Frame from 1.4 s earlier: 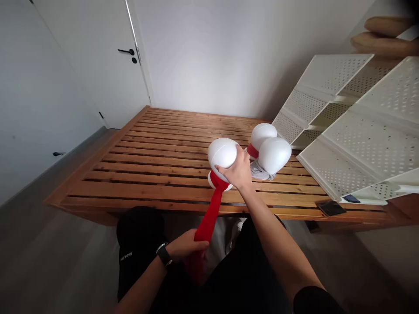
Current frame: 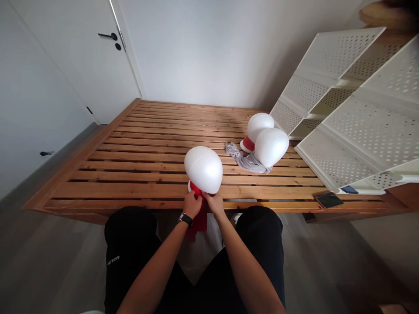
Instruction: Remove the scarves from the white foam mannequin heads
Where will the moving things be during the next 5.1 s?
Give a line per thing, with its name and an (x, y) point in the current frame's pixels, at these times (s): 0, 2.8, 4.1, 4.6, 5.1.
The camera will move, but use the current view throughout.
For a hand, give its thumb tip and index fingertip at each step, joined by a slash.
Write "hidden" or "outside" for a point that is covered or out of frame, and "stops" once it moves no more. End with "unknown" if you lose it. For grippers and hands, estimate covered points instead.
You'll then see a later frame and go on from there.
white foam mannequin head: (204, 170) (234, 179) (191, 146) (153, 128) (153, 128)
bright red scarf: (198, 214) (216, 170) (255, 144) (240, 149) (247, 149)
left hand: (200, 197)/(200, 198) (190, 166)/(187, 161) (199, 146)/(182, 120) (165, 116)/(144, 112) (164, 113)/(147, 113)
right hand: (204, 194)/(206, 196) (235, 150)/(236, 148) (264, 108)/(267, 106) (245, 133)/(246, 128) (252, 130)/(251, 126)

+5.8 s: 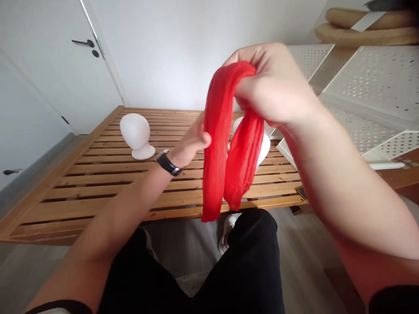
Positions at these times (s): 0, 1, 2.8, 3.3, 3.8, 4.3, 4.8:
white foam mannequin head: (262, 148) (262, 148) hidden (200, 170) (189, 183) (193, 185) (193, 185)
bright red scarf: (229, 135) (196, 164) (169, 171) stops
light grey scarf: (218, 150) (218, 150) hidden (210, 215) (194, 218) (208, 222) (204, 220)
right hand: (233, 88)/(225, 90) (217, 161)/(217, 164) unknown

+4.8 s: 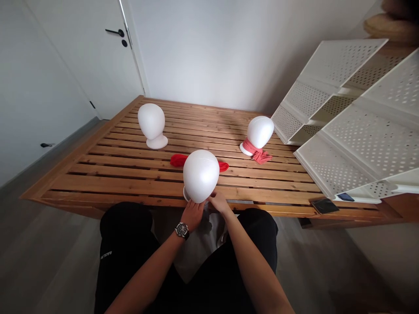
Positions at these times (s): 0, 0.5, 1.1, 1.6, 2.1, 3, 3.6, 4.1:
light grey scarf: (206, 214) (204, 210) (204, 208) (201, 214) (200, 213) (206, 203) (206, 206) (219, 193)
left hand: (202, 208)/(206, 200) (198, 209)/(201, 205) (196, 204)/(201, 200) (197, 211)/(199, 201) (196, 209)/(197, 203) (197, 210)/(195, 204) (195, 208)/(195, 203) (190, 208)/(191, 206)
right hand: (206, 197)/(206, 198) (206, 192)/(208, 196) (205, 197)/(208, 198) (210, 190)/(213, 193) (217, 183)/(216, 190) (224, 177)/(223, 182) (212, 186)/(212, 187) (223, 180)/(221, 178)

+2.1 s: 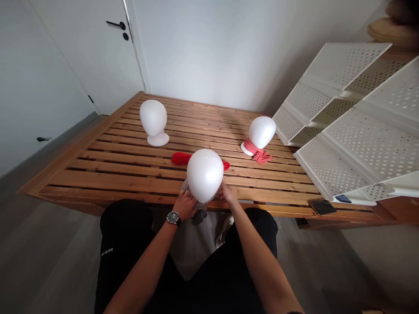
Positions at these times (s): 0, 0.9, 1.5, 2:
light grey scarf: (201, 210) (206, 201) (207, 204) (220, 192)
right hand: (218, 181)/(218, 189) (225, 176)/(224, 180) (214, 184)/(213, 185) (225, 178)/(223, 176)

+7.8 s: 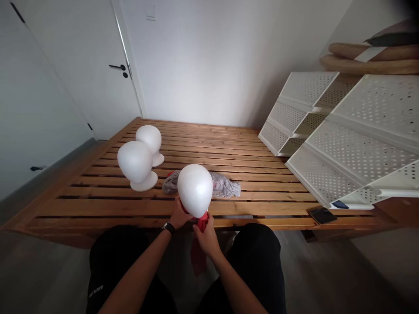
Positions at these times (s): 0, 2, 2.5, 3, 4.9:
white foam mannequin head: (195, 190) (204, 195) (204, 195) (204, 195) (122, 199)
coral pink scarf: (200, 229) (187, 218) (224, 184) (222, 178) (207, 181)
left hand: (195, 213)/(184, 196) (176, 209)/(174, 210) unknown
right hand: (196, 225)/(206, 211) (215, 195)/(219, 200) (229, 186)/(228, 185) (227, 180)/(226, 179) (203, 233)/(200, 215)

